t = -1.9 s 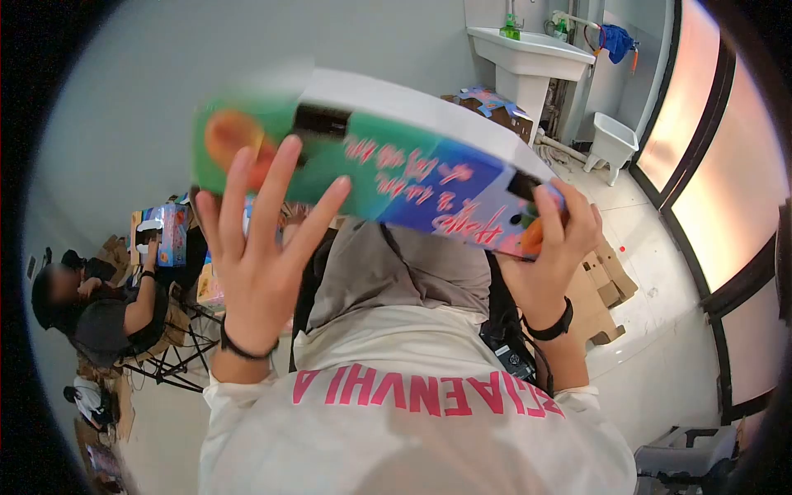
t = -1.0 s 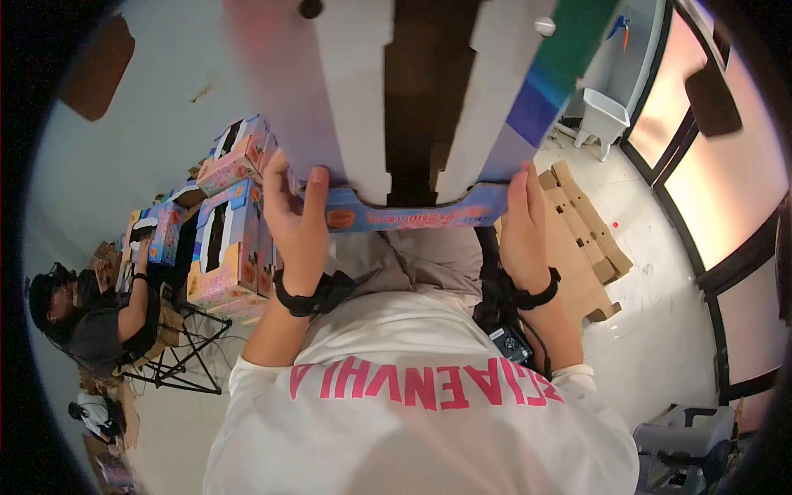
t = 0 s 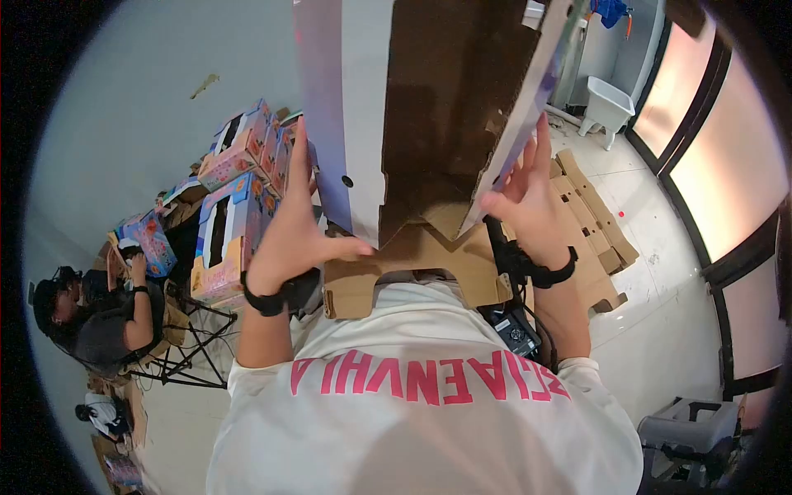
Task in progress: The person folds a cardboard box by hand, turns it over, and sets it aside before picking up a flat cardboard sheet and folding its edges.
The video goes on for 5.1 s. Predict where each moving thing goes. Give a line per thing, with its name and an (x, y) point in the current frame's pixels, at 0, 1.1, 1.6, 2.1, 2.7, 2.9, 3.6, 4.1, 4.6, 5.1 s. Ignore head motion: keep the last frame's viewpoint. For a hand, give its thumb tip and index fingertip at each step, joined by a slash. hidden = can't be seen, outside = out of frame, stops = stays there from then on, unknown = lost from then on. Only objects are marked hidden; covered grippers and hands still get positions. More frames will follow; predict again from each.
colorful peach-print cardboard box: (427, 142) (418, 155) (429, 145) (444, 132) (576, 179) (562, 221) (556, 230) stops
left hand: (376, 247)/(304, 123) (261, 195)/(273, 178) (267, 204)/(285, 179) (291, 182)/(311, 174) (332, 203)/(352, 197) (334, 204)/(352, 200) (330, 210)/(346, 205) (330, 210)/(343, 205) (326, 213)/(339, 208) (323, 210)/(336, 209)
right hand: (476, 199)/(535, 111) (573, 176)/(545, 162) (539, 229)/(497, 198) (546, 188)/(531, 175) (616, 227)/(611, 219) (595, 267)/(593, 265) (586, 296)/(596, 292) (574, 314)/(579, 309) (577, 320)/(580, 323) (570, 324)/(579, 322)

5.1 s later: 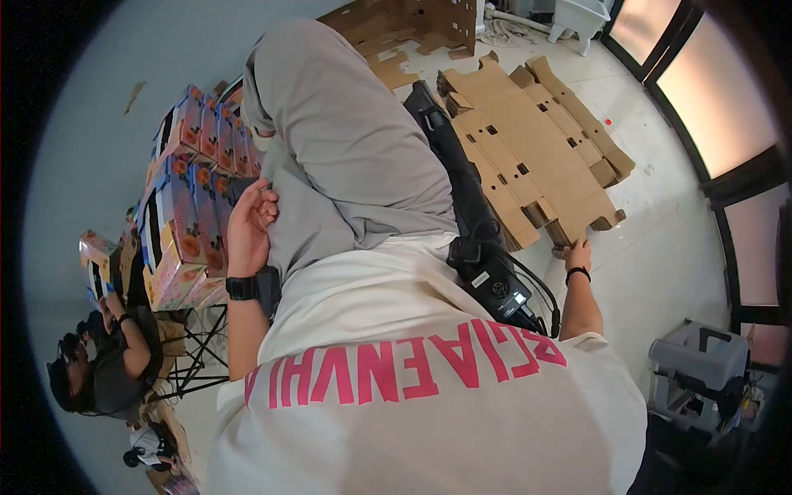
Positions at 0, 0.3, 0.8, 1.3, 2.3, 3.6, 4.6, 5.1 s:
colorful peach-print cardboard box: (535, 146) (532, 145) (491, 198) stops
colorful peach-print cardboard box: (171, 231) (171, 231) (171, 231) (165, 234) (383, 13) (307, 93) (193, 137) outside
left hand: (250, 190)/(266, 181) (252, 191)/(266, 183) (224, 203)/(236, 190) (177, 239)/(157, 243) (371, 236)/(304, 122) (237, 230)/(161, 165) (128, 253)/(126, 240) (167, 204)/(124, 164)
right hand: (567, 248)/(576, 244) (569, 247)/(577, 242) (520, 227)/(524, 213) (527, 202)/(532, 184) (415, 135)/(458, 74) (445, 146)/(440, 58) (408, 149)/(397, 72) (472, 82)/outside

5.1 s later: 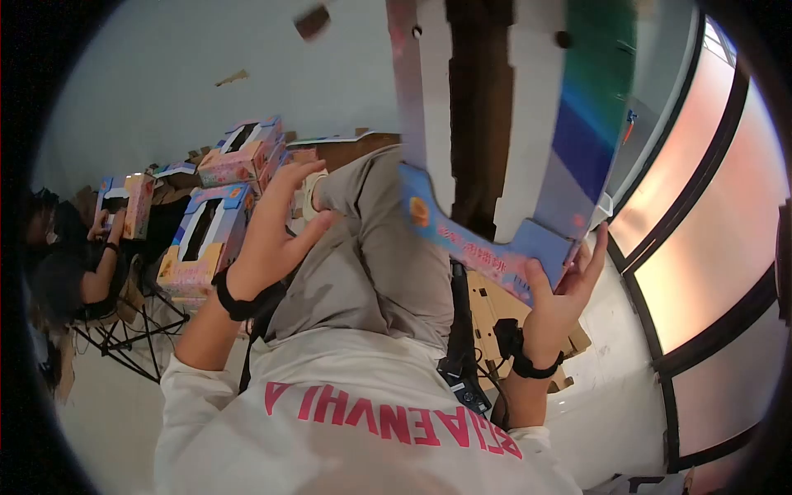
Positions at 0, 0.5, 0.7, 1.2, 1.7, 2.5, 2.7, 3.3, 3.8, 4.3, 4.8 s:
colorful peach-print cardboard box: (507, 142) (433, 179) (429, 189) (423, 192) (412, 224) (404, 231) (404, 229) (432, 222) (476, 208) (527, 302) (514, 314)
left hand: (328, 218)/(320, 163) (345, 199)/(338, 184) (341, 205)/(335, 191) (327, 238)/(331, 193) (343, 270)/(333, 182) (246, 215)/(257, 213) (248, 211)/(264, 207) (272, 218)/(292, 213) (317, 200)/(339, 199) (338, 242)/(351, 246) (337, 246)/(347, 248)
right hand: (526, 261)/(599, 225) (501, 236)/(502, 221) (509, 234)/(506, 225) (498, 258)/(503, 231) (464, 307)/(503, 217) (540, 270)/(507, 264) (522, 285)/(498, 282) (526, 336)/(505, 311) (555, 283)/(553, 268) (550, 351)/(548, 349) (535, 373)/(536, 375)

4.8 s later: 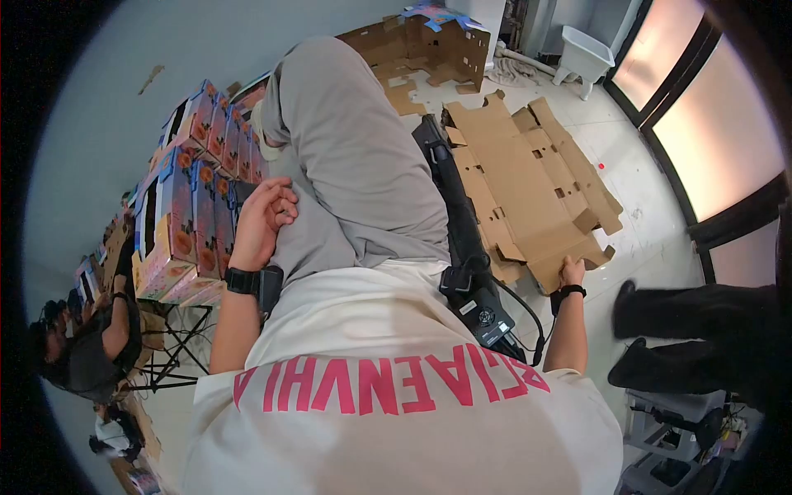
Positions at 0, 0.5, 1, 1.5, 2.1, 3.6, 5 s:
colorful peach-print cardboard box: (530, 186) (525, 184) (533, 186) (531, 187) (531, 189) (568, 223) (568, 223)
colorful peach-print cardboard box: (165, 223) (165, 223) (165, 223) (165, 223) (165, 223) (165, 223) (274, 48)
left hand: (275, 187)/(289, 182) (270, 189)/(285, 183) (268, 188)/(282, 183) (266, 190)/(279, 185) (265, 189)/(277, 183) (260, 193)/(272, 186) (297, 172)/(190, 99)
right hand: (567, 252)/(568, 253) (558, 256)/(559, 254) (586, 235)/(588, 230) (575, 266)/(582, 265) (547, 265)/(551, 258) (494, 263)/(508, 249) (356, 162)/(410, 60)

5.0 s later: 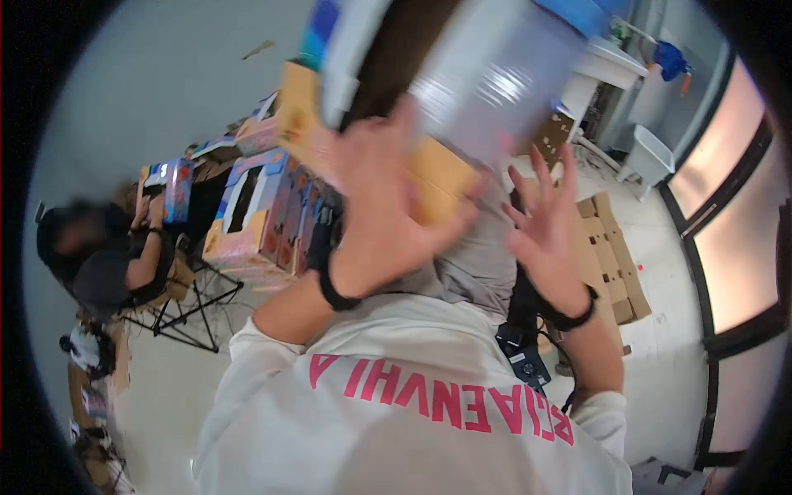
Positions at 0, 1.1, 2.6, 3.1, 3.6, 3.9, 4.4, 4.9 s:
colorful peach-print cardboard box: (433, 87) (502, 148) (496, 82) (472, 111) (463, 146) (469, 157) (461, 138) (466, 196)
left hand: (463, 207)/(413, 107) (377, 196)/(368, 114) (375, 116)/(356, 77) (362, 150)/(367, 111) (366, 191)/(361, 129) (405, 248)/(372, 146) (317, 190)/(330, 178) (332, 217)/(338, 193)
right hand: (512, 219)/(556, 156) (586, 240)/(588, 171) (592, 162)/(621, 129) (560, 178)/(560, 156) (557, 220)/(564, 156) (510, 243)/(561, 177) (618, 234)/(585, 209) (562, 299)/(549, 269)

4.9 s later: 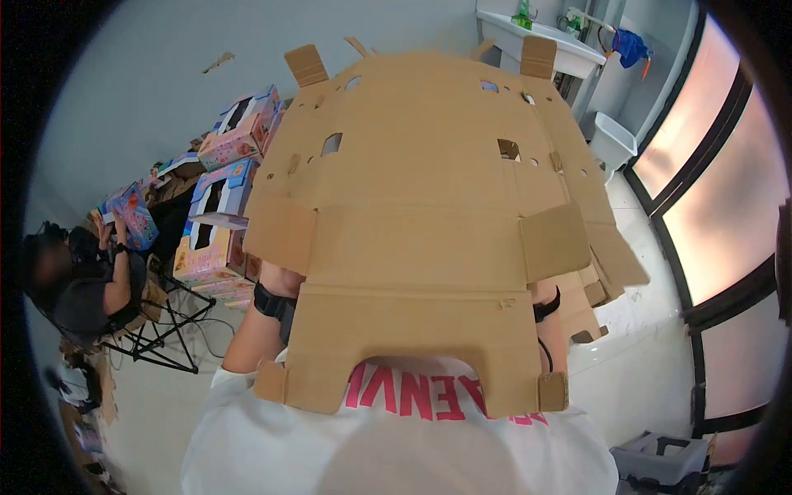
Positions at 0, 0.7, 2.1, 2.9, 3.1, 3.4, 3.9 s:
colorful peach-print cardboard box: (421, 192) (455, 175) (540, 260) (545, 258) (545, 261) (543, 258) (539, 256)
left hand: (291, 223)/(296, 199) (356, 219)/(379, 215) (349, 217)/(361, 200) (345, 219)/(359, 208) (344, 221)/(357, 209) (341, 218)/(353, 211) (264, 201)/(259, 192)
right hand: (526, 283)/(509, 256) (570, 252)/(555, 229) (547, 332)/(551, 329) (576, 319)/(586, 318) (567, 330)/(579, 324) (553, 349)/(559, 341) (509, 324)/(510, 320)

